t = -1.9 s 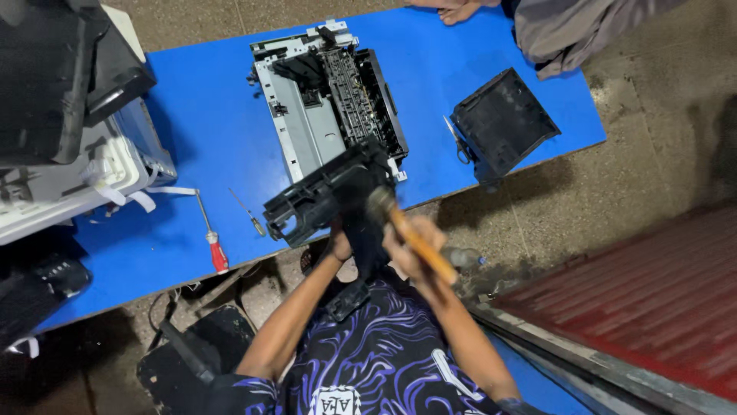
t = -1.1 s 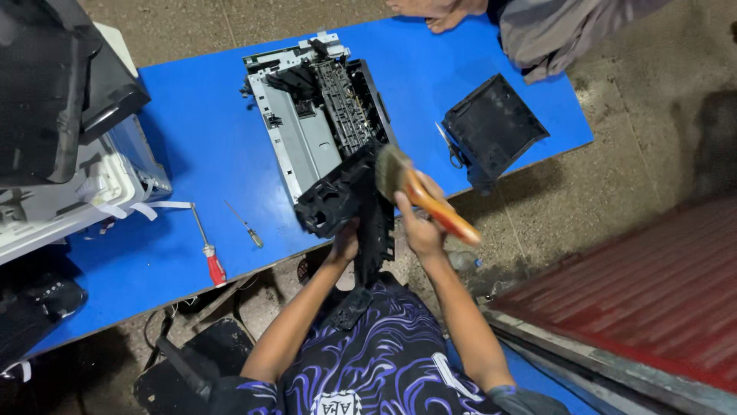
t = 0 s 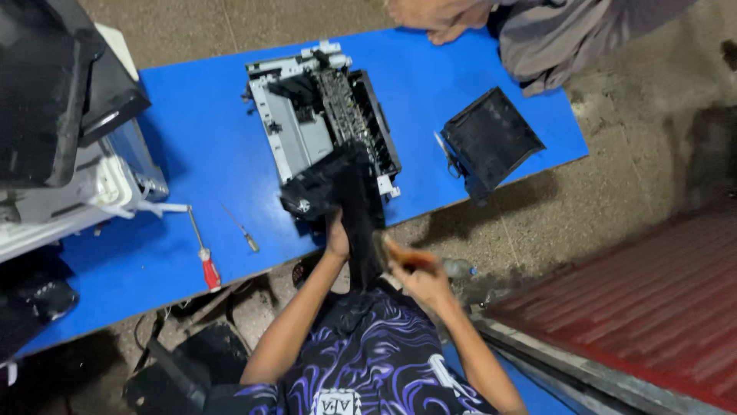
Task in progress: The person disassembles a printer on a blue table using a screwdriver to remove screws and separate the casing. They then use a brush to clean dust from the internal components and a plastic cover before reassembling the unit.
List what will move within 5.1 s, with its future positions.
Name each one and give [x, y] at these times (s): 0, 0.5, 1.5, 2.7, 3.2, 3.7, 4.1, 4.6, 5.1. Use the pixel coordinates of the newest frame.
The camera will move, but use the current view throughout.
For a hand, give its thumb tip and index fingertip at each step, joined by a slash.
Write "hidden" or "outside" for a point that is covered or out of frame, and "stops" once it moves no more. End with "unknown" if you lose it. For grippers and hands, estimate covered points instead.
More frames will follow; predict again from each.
black plastic printer front cover: [349, 207] [335, 205] [332, 196] [319, 173] [288, 181] [294, 252] [284, 306] [266, 272] [280, 261]
paintbrush with orange handle: [401, 256] [402, 250] [409, 259] [448, 221] [422, 278] [415, 198] [410, 188] [418, 195] [425, 203]
open printer chassis: [320, 121] [320, 121] [320, 121] [320, 121] [320, 121] [320, 121] [320, 121] [326, 145] [324, 140]
left hand: [339, 194]/[359, 186] [322, 198]/[352, 186] [306, 197]/[337, 169] [276, 172]/[313, 137] [244, 191]/[271, 148] [235, 237]/[253, 213] [264, 278]/[287, 255] [249, 243]/[273, 224] [256, 228]/[273, 218]
right hand: [392, 264]/[395, 247] [383, 255]/[386, 240] [395, 273]/[402, 259] [421, 228]/[433, 213] [405, 291]/[407, 272] [405, 194]/[412, 170] [401, 173]/[407, 152] [349, 126]/[370, 85] [352, 127]/[369, 75]

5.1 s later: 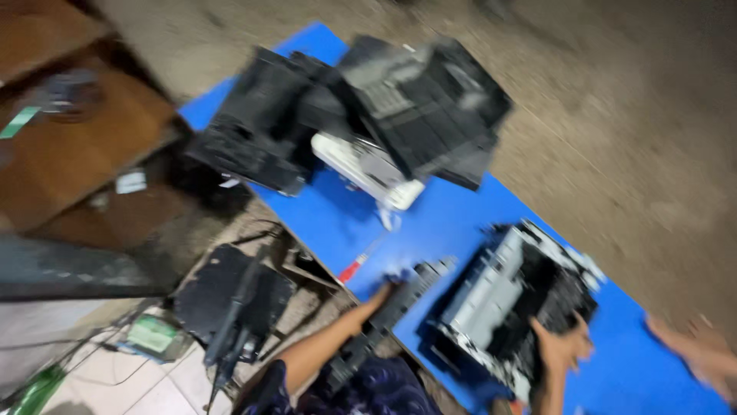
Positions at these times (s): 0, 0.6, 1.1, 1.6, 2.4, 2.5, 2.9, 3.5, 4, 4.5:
black plastic printer front cover: [386, 320] [371, 353] [341, 349] [313, 363] outside outside outside [434, 401] [448, 393] [445, 395]
open printer chassis: [518, 309] [575, 330] [553, 326] [491, 350] [494, 363] stops
left hand: [404, 286]/[417, 294] [399, 306]/[402, 312] [375, 312]/[397, 333] [356, 365]/[357, 375] outside outside [458, 404]/[462, 411] [370, 375]/[361, 351] [418, 377]/[438, 369] [412, 371]/[437, 365]
right hand: [529, 317]/[585, 309] [521, 304]/[555, 277] [488, 328]/[501, 294] [442, 372]/[443, 337] outside outside outside outside outside/[479, 404] outside/[475, 400]

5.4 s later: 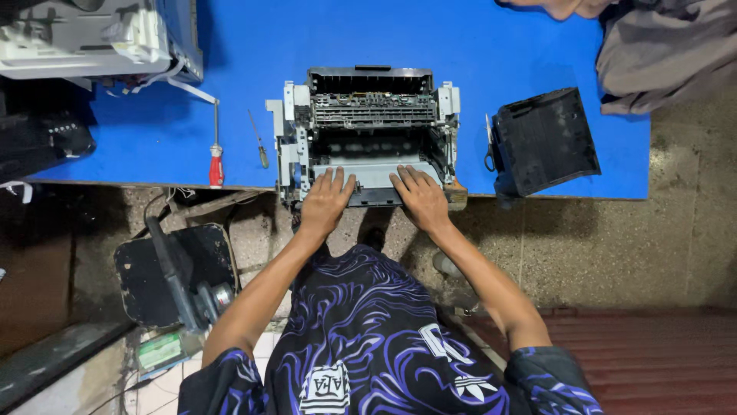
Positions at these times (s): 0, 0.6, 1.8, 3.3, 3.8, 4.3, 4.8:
black plastic printer front cover: [373, 197] [373, 196] [367, 211] [385, 209] [367, 218] [364, 220] [378, 189]
open printer chassis: [368, 133] [368, 133] [368, 133] [368, 133] [368, 133] [356, 159] [349, 134]
left hand: [335, 195]/[351, 172] [390, 190]/[395, 170] [339, 224]/[359, 179] [351, 192]/[360, 175] [330, 263]/[333, 246] [343, 235]/[353, 190] [354, 205]/[349, 162]
right hand: [405, 195]/[392, 175] [400, 270]/[394, 260] [365, 278]/[373, 265] [298, 268]/[286, 256] [398, 255]/[400, 250] [393, 229]/[377, 196] [398, 189]/[376, 163]

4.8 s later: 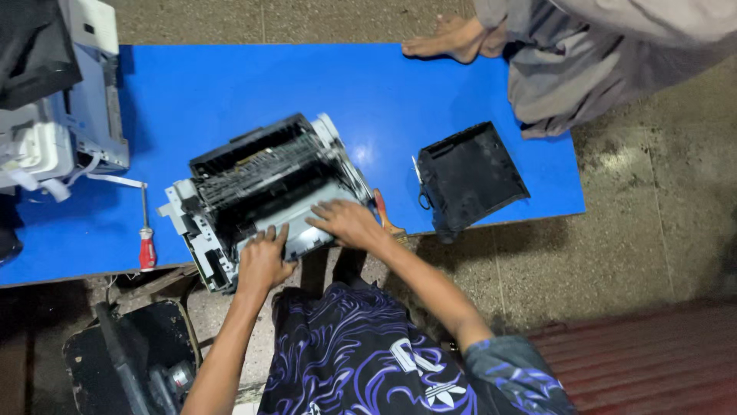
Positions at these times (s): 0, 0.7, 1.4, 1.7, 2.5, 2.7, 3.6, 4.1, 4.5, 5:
black plastic printer front cover: [313, 246] [325, 202] [346, 129] [343, 120] [349, 129] stops
open printer chassis: [274, 198] [276, 170] [304, 145] [309, 143] [288, 144] stops
black plastic side panel with vent: [25, 40] [25, 40] [25, 40] [25, 40] [25, 40] outside [239, 145] [307, 302] [267, 262] [213, 244]
left hand: [295, 264]/[284, 223] [242, 195]/[220, 185] [271, 180]/[247, 155] [285, 193]/[256, 164] outside outside [174, 247]/[189, 207] [207, 351]/[225, 306] [143, 303]/[167, 265] [126, 241]/[154, 236]
right hand: [339, 240]/[311, 219] [309, 196]/[356, 178] [337, 137]/[354, 108] [342, 133]/[360, 101] [383, 165]/[391, 153] [409, 238]/[419, 231] [383, 315]/[396, 293] [405, 337]/[396, 304] [358, 293]/[356, 264] [301, 240]/[312, 220]

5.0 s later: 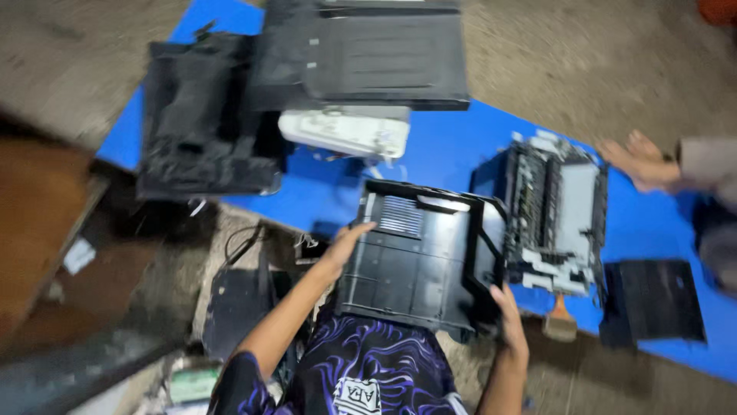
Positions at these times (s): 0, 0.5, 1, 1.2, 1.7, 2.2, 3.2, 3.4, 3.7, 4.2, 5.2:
black plastic printer front cover: [599, 219] [599, 219] [599, 219] [599, 219] [593, 216] [587, 227] [574, 248] stops
paintbrush with orange handle: [560, 317] [560, 317] [560, 317] [560, 317] [560, 317] [560, 317] [561, 302] [559, 318] [628, 302] [624, 248] [604, 297]
black plastic side panel with vent: [423, 256] [393, 245] [400, 233] [398, 230] stops
left hand: [372, 225]/[379, 228] [353, 216]/[359, 223] [366, 209]/[361, 205] [366, 209]/[357, 199] [425, 220]/[405, 193] [479, 207]/[472, 184] [509, 174]/[513, 149] stops
right hand: [495, 288]/[493, 272] [435, 270]/[445, 258] [473, 322]/[472, 313] [530, 325]/[532, 320] [560, 231]/[589, 213] [549, 244]/[572, 228] [530, 306]/[560, 292] [523, 320]/[539, 314] [595, 293]/[597, 286] [594, 249]/[610, 266] [577, 281]/[595, 271]

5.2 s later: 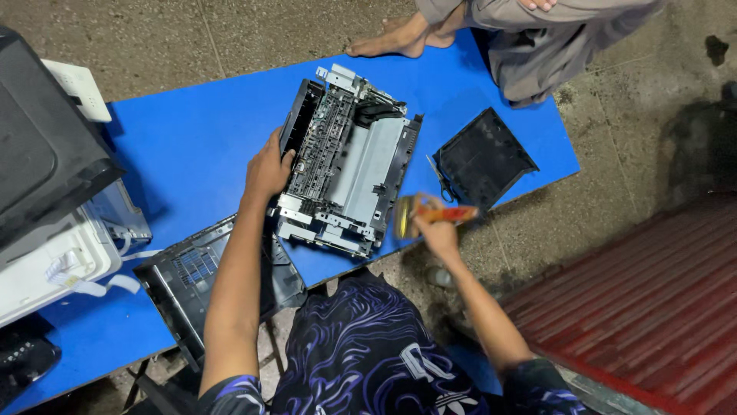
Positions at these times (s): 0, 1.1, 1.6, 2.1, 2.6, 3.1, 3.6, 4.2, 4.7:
black plastic printer front cover: [397, 175] [394, 175] [395, 173] [394, 173] [397, 177] [387, 194] [385, 178] [371, 181] [371, 205]
paintbrush with orange handle: [431, 216] [432, 229] [412, 248] [426, 247] [421, 160] [429, 130] [422, 211] [443, 213] [443, 213]
open printer chassis: [346, 159] [343, 161] [343, 161] [343, 161] [343, 161] [337, 167] [344, 164] [333, 164] [342, 190]
left hand: [293, 150]/[279, 122] [293, 146]/[277, 119] [292, 147]/[277, 121] [294, 146]/[279, 119] [295, 147]/[279, 120] [285, 155]/[270, 134] [239, 181]/[231, 182] [359, 207]/[353, 182] [341, 248]/[345, 210]
right hand: [412, 205]/[422, 184] [404, 230]/[404, 220] [397, 249]/[398, 229] [407, 252]/[405, 226] [403, 162]/[412, 138] [413, 149]/[409, 132] [418, 229]/[416, 208] [380, 175]/[352, 170] [401, 239]/[388, 224]

